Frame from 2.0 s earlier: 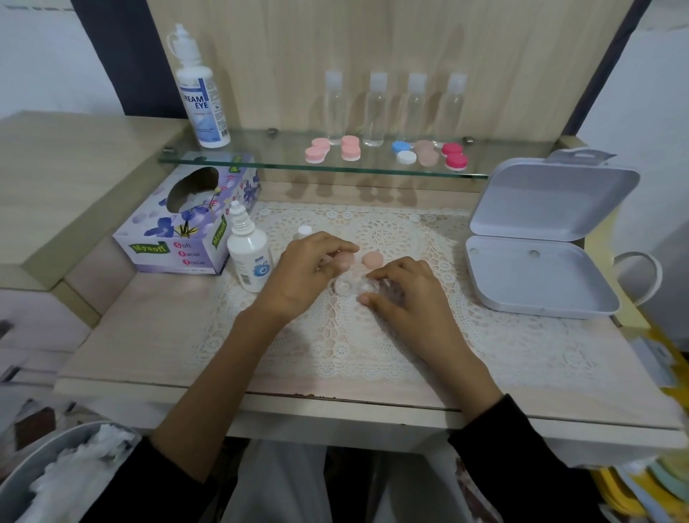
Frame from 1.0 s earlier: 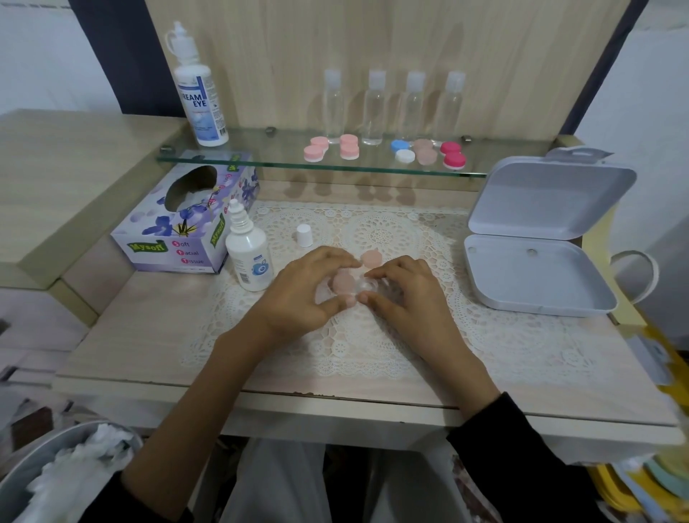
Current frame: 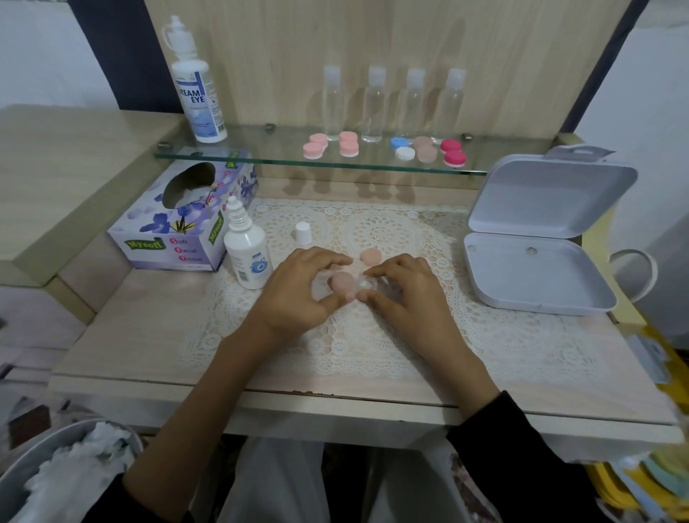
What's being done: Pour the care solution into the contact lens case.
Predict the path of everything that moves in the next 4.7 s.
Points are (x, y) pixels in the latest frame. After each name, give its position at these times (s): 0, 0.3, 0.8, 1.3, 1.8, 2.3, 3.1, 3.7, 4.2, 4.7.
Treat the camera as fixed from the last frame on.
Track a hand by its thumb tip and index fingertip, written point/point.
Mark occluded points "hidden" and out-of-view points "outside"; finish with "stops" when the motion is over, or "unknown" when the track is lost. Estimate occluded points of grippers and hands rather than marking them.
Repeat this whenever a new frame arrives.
brown lens case cap: (370, 257) (370, 257) (370, 257) (370, 257) (370, 257) (370, 257) (368, 265) (366, 281) stops
left hand: (356, 291)/(352, 263) (352, 287)/(351, 269) (339, 288)/(358, 269) (356, 286)/(350, 271) (348, 289)/(355, 271) stops
right hand: (358, 290)/(365, 269) (358, 290)/(364, 268) (357, 289)/(362, 269) (356, 290)/(363, 269) (356, 290)/(363, 269) (357, 290)/(362, 268) (377, 270)/(366, 253) (370, 287)/(360, 270) (358, 289)/(360, 270) (349, 292)/(369, 277)

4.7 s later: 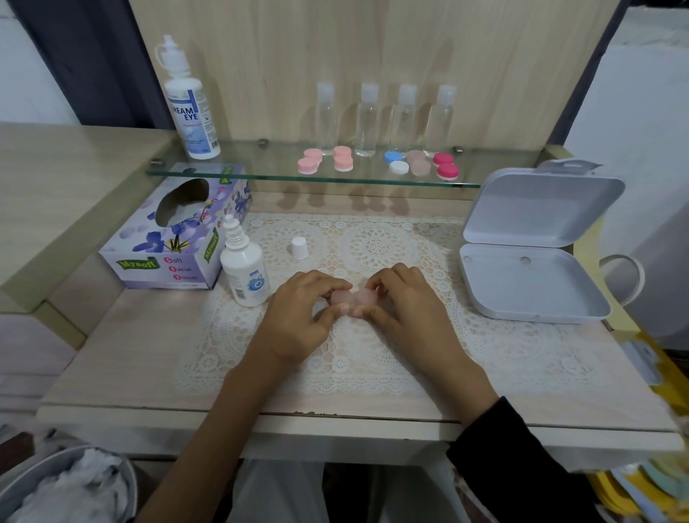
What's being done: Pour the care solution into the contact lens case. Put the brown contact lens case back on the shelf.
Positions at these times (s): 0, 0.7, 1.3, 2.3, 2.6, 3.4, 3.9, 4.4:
brown contact lens case (clear base): (354, 301) (354, 301) (354, 300) (355, 298) (362, 290) (385, 246) (373, 165) (366, 158)
brown lens case cap: (342, 298) (342, 298) (342, 297) (343, 293) (355, 283) (379, 238) (372, 159) (366, 153)
brown lens case cap: (366, 297) (366, 296) (365, 298) (367, 298) (371, 294) (390, 253) (374, 171) (369, 163)
left hand: (350, 303)/(349, 287) (351, 305)/(352, 287) (351, 304)/(352, 288) (348, 303)/(343, 279) (348, 303)/(334, 264) (346, 295)/(328, 260) stops
right hand: (348, 307)/(367, 291) (352, 304)/(357, 280) (360, 305)/(358, 287) (352, 303)/(365, 292) (355, 303)/(374, 287) (382, 262)/(391, 247) (368, 174)/(381, 165) (370, 167)/(379, 157)

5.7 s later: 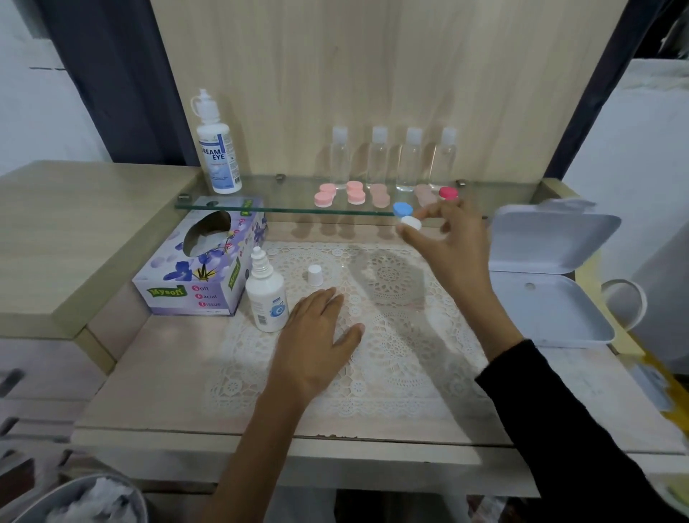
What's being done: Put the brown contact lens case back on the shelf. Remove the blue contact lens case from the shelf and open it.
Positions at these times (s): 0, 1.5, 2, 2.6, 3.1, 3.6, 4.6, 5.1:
blue contact lens case (clear base): (407, 218) (373, 325) stops
blue lens case cap: (403, 209) (362, 320) (361, 320) (360, 320) (360, 319) (361, 318) (353, 300) (356, 301)
white lens case cap: (410, 223) (383, 321) stops
left hand: (362, 321)/(342, 288) (365, 325)/(359, 310) (365, 329)/(369, 304) (363, 326)/(365, 310) (365, 327)/(361, 310) (367, 324)/(361, 310) (351, 303)/(359, 284) (370, 330)/(363, 312)
right hand: (399, 225)/(414, 219) (388, 327)/(371, 309) (385, 327)/(371, 309) stops

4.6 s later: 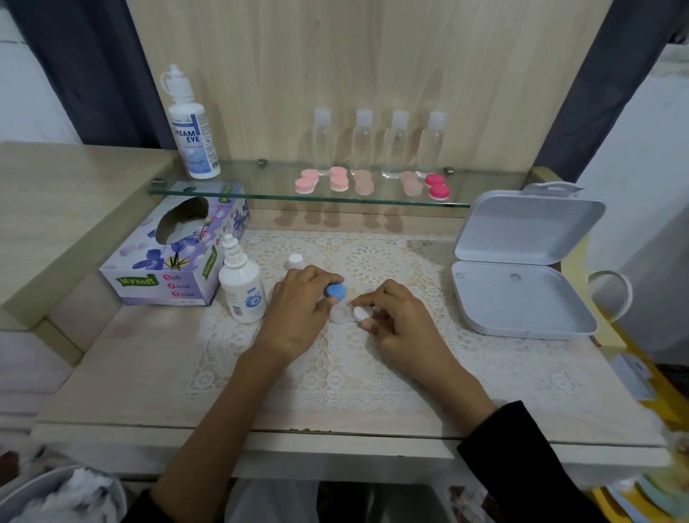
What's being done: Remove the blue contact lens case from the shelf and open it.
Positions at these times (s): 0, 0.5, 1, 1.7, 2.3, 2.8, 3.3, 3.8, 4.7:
white lens case cap: (362, 313) (361, 312) (363, 312) (362, 311) (363, 312) (363, 311) (362, 313) (363, 312) (374, 290)
left hand: (332, 294)/(341, 274) (349, 321)/(344, 303) (347, 317)/(340, 301) (348, 319)/(341, 302) (350, 321)/(342, 302) (348, 320)/(343, 301) stops
right hand: (364, 318)/(350, 302) (364, 318)/(351, 301) (348, 318)/(359, 304) (348, 321)/(356, 306) (350, 319)/(364, 305) (347, 317)/(362, 307) (358, 322)/(350, 296) (351, 323)/(351, 298) (371, 296)/(369, 285)

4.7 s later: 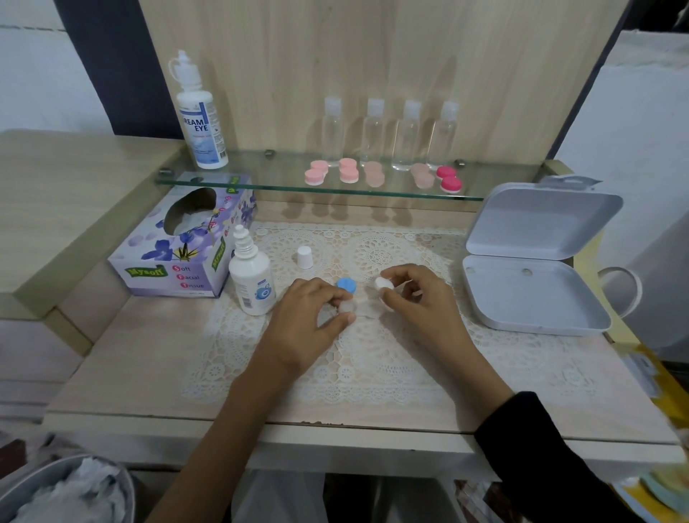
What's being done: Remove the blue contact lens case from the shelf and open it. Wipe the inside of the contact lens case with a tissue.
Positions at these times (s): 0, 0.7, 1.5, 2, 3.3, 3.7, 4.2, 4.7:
blue contact lens case (clear base): (357, 307) (358, 308) (372, 300) (467, 273) (502, 276) (439, 268) (362, 308) (362, 310)
left hand: (354, 312)/(351, 293) (354, 311)/(350, 293) (350, 315)/(336, 267) (353, 315)/(337, 269) (350, 317)/(337, 269) (350, 317)/(337, 271) (348, 317)/(337, 268) (349, 317)/(339, 264)
right hand: (382, 289)/(380, 278) (363, 312)/(367, 289) (376, 310)/(381, 294) (470, 284)/(482, 273) (505, 287)/(516, 267) (449, 276)/(453, 268) (370, 311)/(376, 296) (365, 319)/(387, 282)

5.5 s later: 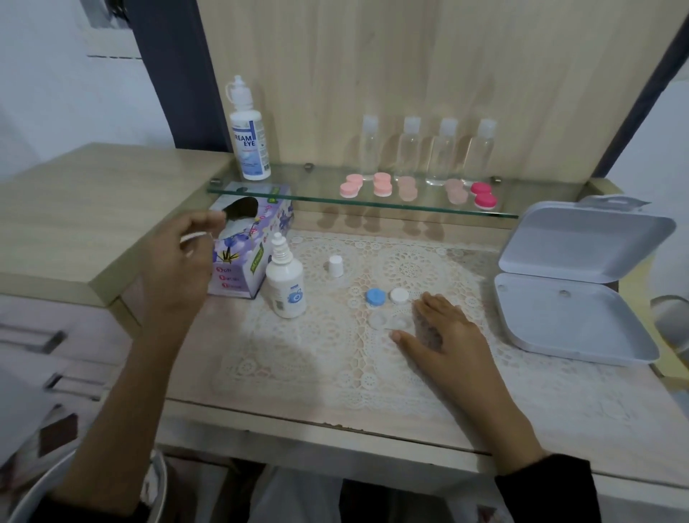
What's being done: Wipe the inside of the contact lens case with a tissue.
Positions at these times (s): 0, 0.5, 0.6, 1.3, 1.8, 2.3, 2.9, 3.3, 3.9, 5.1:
white tissue: hidden hidden hidden (250, 214) (247, 198) (234, 198) (236, 172) (285, 164) (380, 323) (384, 325)
left hand: (205, 231)/(226, 210) (240, 225)/(243, 224) (237, 227)/(244, 224) (241, 209)/(242, 210) (233, 186)/(227, 183) (206, 186)/(230, 180) (221, 162)/(214, 161) (270, 149)/(266, 142) (376, 312)/(381, 308) (381, 334)/(390, 316)
right hand: (393, 330)/(416, 293) (393, 330)/(416, 294) (393, 330)/(416, 294) (400, 328)/(422, 281) (400, 331)/(420, 286) (399, 332)/(409, 290) (398, 332)/(406, 293) (399, 332)/(404, 296) (402, 326)/(397, 306) (400, 327)/(396, 306)

